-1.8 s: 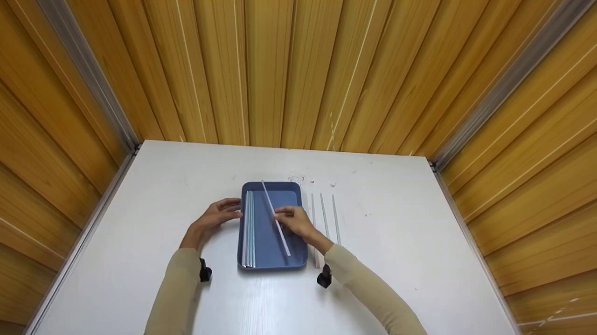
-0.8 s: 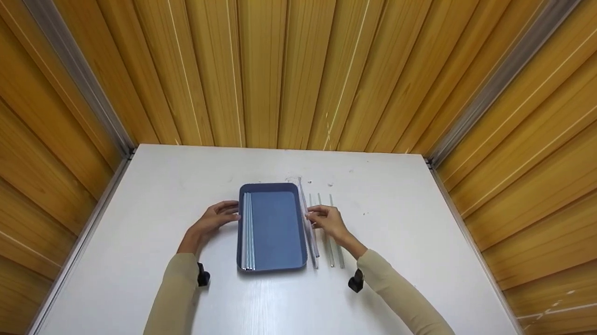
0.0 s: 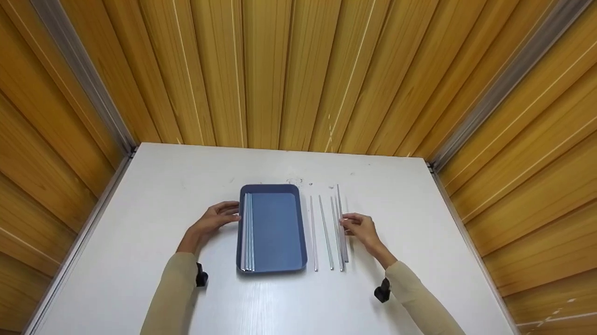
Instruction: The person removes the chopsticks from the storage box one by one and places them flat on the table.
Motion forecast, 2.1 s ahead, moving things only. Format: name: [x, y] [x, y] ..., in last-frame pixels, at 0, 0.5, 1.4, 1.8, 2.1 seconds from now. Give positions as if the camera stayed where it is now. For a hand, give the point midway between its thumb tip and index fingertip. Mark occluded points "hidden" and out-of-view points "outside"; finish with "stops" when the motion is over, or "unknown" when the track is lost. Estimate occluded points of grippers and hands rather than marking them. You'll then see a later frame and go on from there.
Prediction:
right hand: [346, 223] [352, 231] [350, 233] [353, 226] [347, 207]

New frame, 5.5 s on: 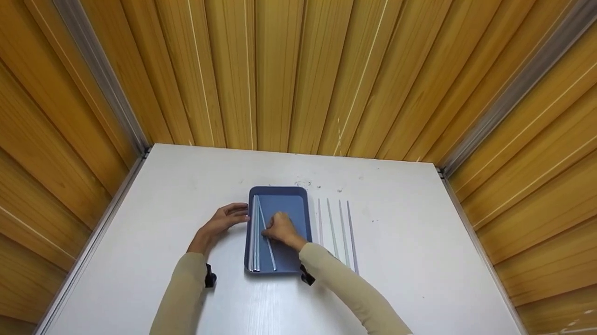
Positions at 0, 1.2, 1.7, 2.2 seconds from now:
light blue chopstick: [267, 233] [282, 222] [294, 217] [315, 215]
right hand: [270, 235] [286, 223] [299, 219] [318, 217]

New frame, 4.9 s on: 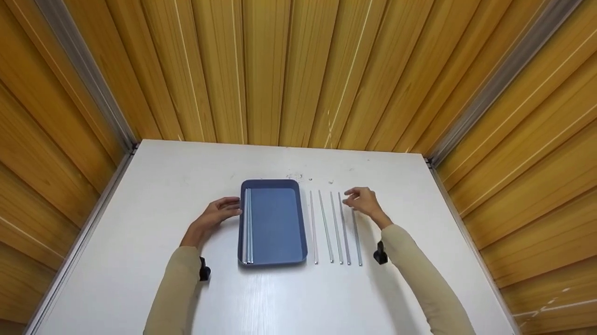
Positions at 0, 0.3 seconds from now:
right hand: [350, 201] [329, 189]

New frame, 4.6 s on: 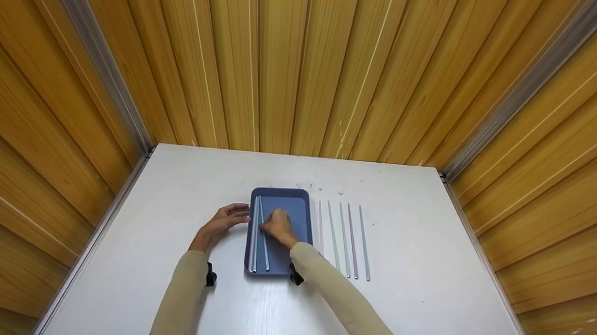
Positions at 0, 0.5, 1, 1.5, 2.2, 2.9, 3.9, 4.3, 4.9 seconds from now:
light blue chopstick: [264, 234] [271, 231] [279, 227] [289, 222] [306, 222] [336, 223] [370, 229] [375, 234] [376, 240]
right hand: [268, 229] [274, 227] [281, 224] [290, 218] [308, 219] [339, 220] [372, 223] [379, 228] [379, 236]

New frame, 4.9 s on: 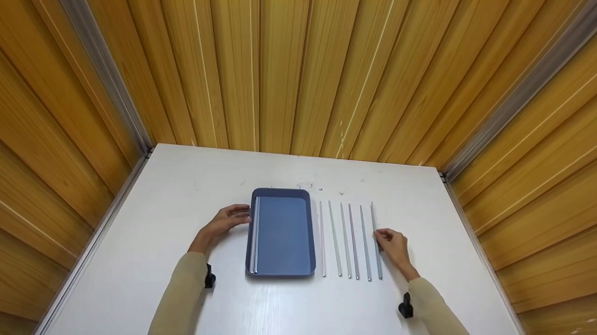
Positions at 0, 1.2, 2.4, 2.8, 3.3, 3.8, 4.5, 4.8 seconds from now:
light blue chopstick: [257, 234] [257, 234] [257, 234] [257, 234] [257, 234] [260, 235] [277, 234] [282, 235]
right hand: [380, 236] [366, 217] [272, 222] [266, 228] [265, 230] [266, 231] [281, 233] [285, 235]

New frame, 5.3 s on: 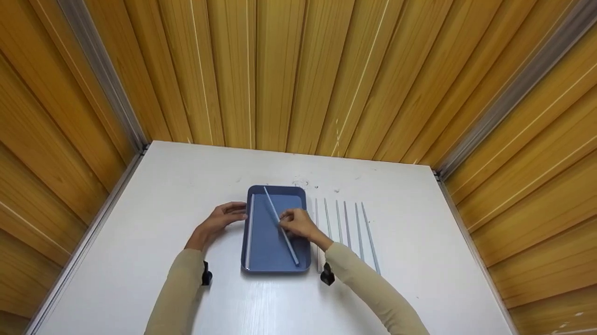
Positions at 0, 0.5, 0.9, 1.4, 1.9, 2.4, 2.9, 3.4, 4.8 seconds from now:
light blue chopstick: [281, 225] [298, 220] [318, 216] [350, 216] [375, 225] [381, 234] [383, 240] stops
right hand: [284, 224] [300, 215] [320, 212] [354, 213] [378, 221] [385, 229] [387, 236] [385, 238] [336, 204]

